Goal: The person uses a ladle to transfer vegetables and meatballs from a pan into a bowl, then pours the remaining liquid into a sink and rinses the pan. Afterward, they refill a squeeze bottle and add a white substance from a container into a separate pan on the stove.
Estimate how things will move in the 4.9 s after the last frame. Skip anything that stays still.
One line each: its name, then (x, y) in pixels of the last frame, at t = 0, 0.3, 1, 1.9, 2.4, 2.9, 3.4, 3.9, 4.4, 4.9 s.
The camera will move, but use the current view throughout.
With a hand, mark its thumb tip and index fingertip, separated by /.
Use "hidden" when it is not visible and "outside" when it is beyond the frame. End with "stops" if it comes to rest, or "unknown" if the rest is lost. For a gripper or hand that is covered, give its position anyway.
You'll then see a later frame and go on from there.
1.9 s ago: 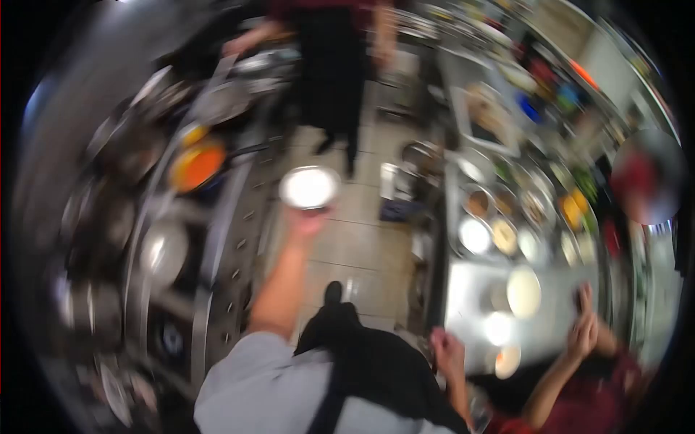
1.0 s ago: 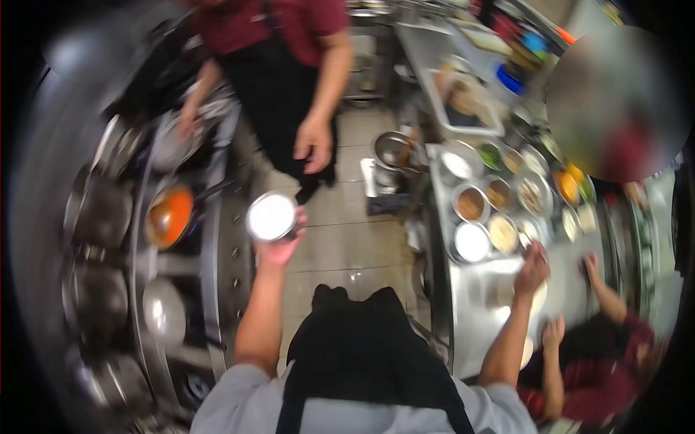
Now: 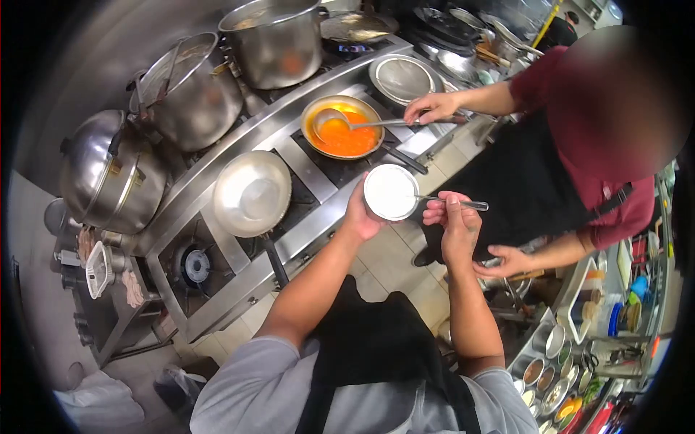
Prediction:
steel cup of white powder: (391, 192) (358, 165) (321, 133) (334, 128) (333, 128) (312, 143) (377, 195) (470, 326) (493, 417) (495, 430)
metal spoon: (443, 201) (406, 154) (383, 83) (361, 101) (367, 97) (366, 98) (402, 212) (512, 386) outside (537, 426)
left hand: (364, 170)/(394, 171) (329, 149)/(358, 147) (298, 126)/(320, 117) (308, 120)/(328, 112) (308, 120)/(327, 115) (289, 137)/(312, 126) (355, 169)/(385, 178) (488, 316)/(498, 329) (510, 410)/(508, 423) (512, 424)/(512, 432)
right hand: (452, 192)/(439, 192) (414, 144)/(404, 147) (394, 70)/(386, 74) (362, 91)/(355, 98) (378, 83)/(370, 89) (371, 96)/(368, 97) (408, 207)/(402, 211) (510, 389)/(512, 385) outside (546, 425)/(538, 428)

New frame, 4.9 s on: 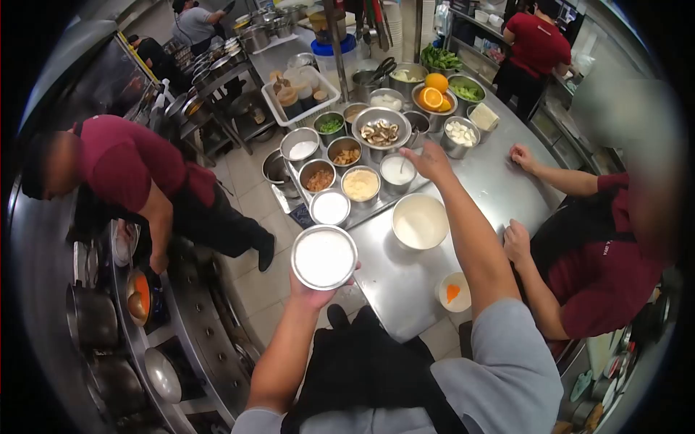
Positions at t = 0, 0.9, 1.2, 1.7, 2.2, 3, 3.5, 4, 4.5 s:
steel cup of white powder: (324, 257) (464, 160) (435, 148) (429, 149) stops
left hand: (301, 239)/(335, 230) (349, 235)/(366, 233) (284, 355)/(288, 356) (326, 407)/(328, 409) (299, 419)/(302, 420) outside outside outside/(310, 429) (292, 367)/(294, 360)
right hand: (409, 142)/(420, 153) (481, 169)/(475, 173) (447, 151)/(443, 156) (443, 142)/(441, 149) (339, 374)/(344, 373) (394, 401)/(398, 403) (404, 385)/(403, 385) (430, 374)/(428, 376) (421, 374)/(417, 378)

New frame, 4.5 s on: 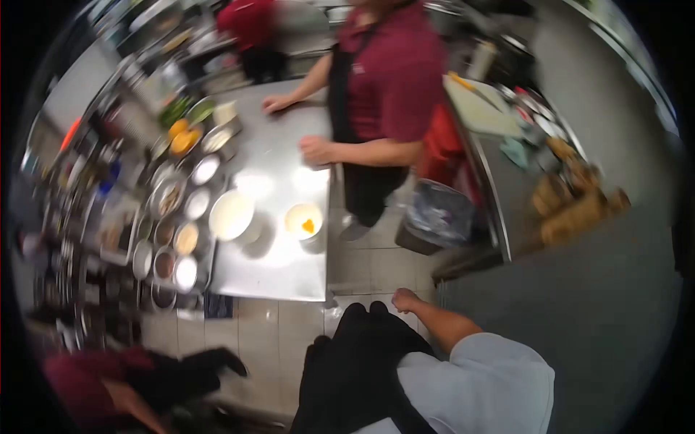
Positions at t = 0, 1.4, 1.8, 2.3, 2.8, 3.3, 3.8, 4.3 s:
light blue cloth: (515, 153) (489, 141) (513, 173) (516, 180) (512, 173) (512, 168) (518, 165) (537, 143)
trash bin with plastic liner: (438, 216) (438, 216) (438, 216) (438, 216) (438, 216) (440, 215) (464, 227) (475, 189)
left hand: (311, 401)/(307, 395) (335, 296)/(330, 296) (352, 280)/(348, 278) (371, 274)/(366, 272) (418, 227)/(404, 227) (414, 223)/(409, 214) (444, 239)/(431, 233) (473, 130)/(470, 122)
right hand: (395, 300)/(397, 305) (490, 153)/(491, 148) (495, 189)/(508, 179) (497, 190)/(511, 181) (495, 188)/(510, 180) (494, 187)/(510, 180) (497, 185)/(512, 179) (504, 101)/(516, 101)

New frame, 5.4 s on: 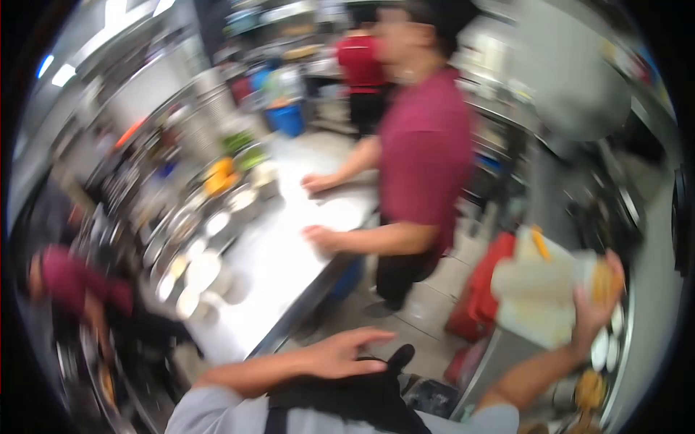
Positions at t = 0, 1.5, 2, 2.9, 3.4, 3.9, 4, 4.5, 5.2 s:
translucent squeeze bottle: (540, 281) (176, 409) outside hidden hidden hidden hidden hidden hidden
orange-stained nozzle cap: (605, 281) (143, 402) outside hidden hidden hidden hidden hidden hidden
left hand: (379, 366)/(390, 330) (165, 410)/(139, 412) outside unknown
right hand: (576, 286)/(607, 253) (122, 358)/(126, 361) outside unknown

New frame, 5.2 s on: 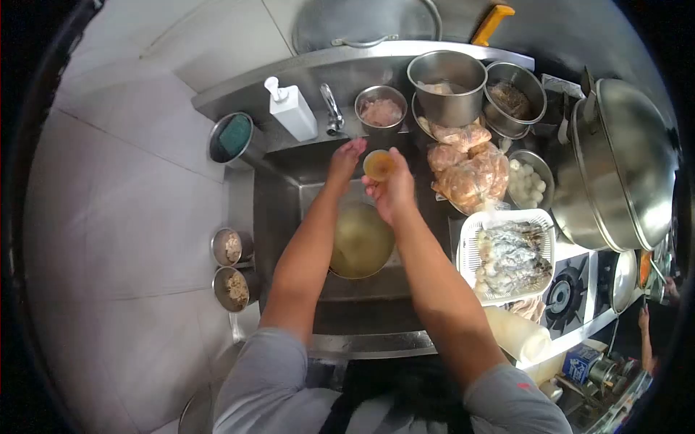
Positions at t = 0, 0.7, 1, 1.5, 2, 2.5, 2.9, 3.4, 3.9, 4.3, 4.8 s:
translucent squeeze bottle: (515, 334) (515, 334) (515, 334) (515, 334) (515, 334) (515, 334) (515, 334) (515, 334) (515, 334) (494, 347) (353, 165)
orange-stained nozzle cap: (379, 166) (361, 178) (363, 183) (367, 187) (361, 194) (366, 192) (366, 199) (357, 198) (350, 187) hidden hidden
left hand: (353, 147)/(352, 144) (359, 173)/(369, 173) (353, 166)/(363, 164) (357, 174)/(367, 174) (352, 177)/(364, 176) (365, 185)/(363, 178) (366, 188)/(364, 185) (360, 181)/(364, 183) (355, 174)/(357, 171) (390, 278)/(389, 244) (364, 170)/(347, 140)
right hand: (395, 143)/(373, 149) (357, 194)/(356, 177) (365, 196)/(358, 181) (363, 202)/(363, 188) (368, 202)/(366, 192) (374, 176)/(366, 183) (376, 184)/(365, 184) (383, 240)/(384, 236) (507, 386)/(531, 378) (477, 390)/(501, 383) (335, 148)/(348, 148)

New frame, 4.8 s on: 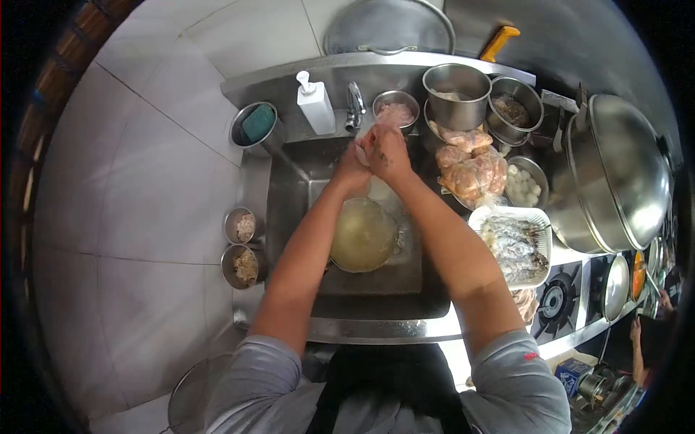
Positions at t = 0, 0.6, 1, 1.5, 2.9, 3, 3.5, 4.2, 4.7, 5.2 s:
translucent squeeze bottle: (369, 158) (372, 166) (367, 168) (373, 178) (385, 244) (378, 245) (370, 223) (385, 274) (395, 312) (399, 328)
left hand: (380, 162)/(367, 135) (369, 170)/(355, 142) (380, 178)/(359, 150) (379, 187)/(363, 163) (341, 136)/(341, 115) (345, 145)/(342, 122) (438, 267)/(439, 235) (443, 269)/(440, 237) (414, 266)/(405, 236) (406, 285)/(385, 257)
right hand: (359, 138)/(371, 139) (371, 168)/(374, 162) (366, 168)/(366, 162) (368, 178)/(371, 178) (436, 219)/(397, 221) (426, 230)/(396, 236) (418, 243)/(395, 243) (405, 340)/(410, 308) (418, 339)/(421, 319) (424, 344)/(417, 328)

